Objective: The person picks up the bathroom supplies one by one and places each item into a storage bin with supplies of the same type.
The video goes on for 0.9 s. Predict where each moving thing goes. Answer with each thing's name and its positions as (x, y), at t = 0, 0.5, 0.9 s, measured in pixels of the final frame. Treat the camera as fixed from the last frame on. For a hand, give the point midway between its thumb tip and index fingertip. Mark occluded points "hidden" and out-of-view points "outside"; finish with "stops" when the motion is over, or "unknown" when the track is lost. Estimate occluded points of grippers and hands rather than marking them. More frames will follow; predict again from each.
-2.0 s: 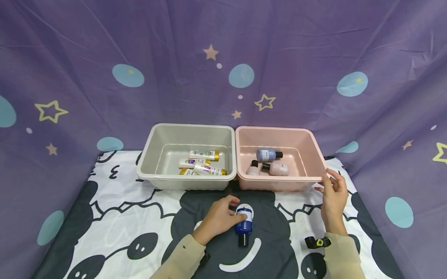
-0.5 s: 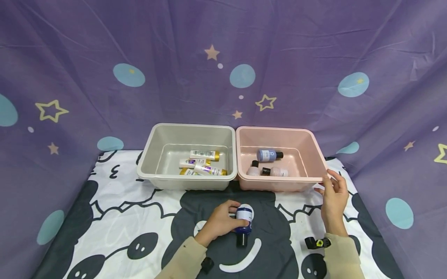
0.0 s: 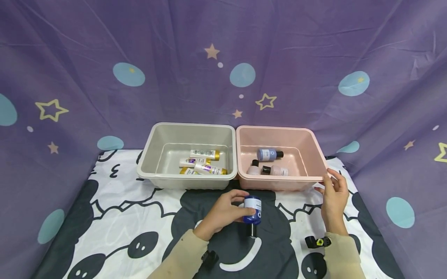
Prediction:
dark blue bottle with black cap: (252, 215) (263, 183) (272, 148)
left hand: (247, 202) (256, 170) (266, 137)

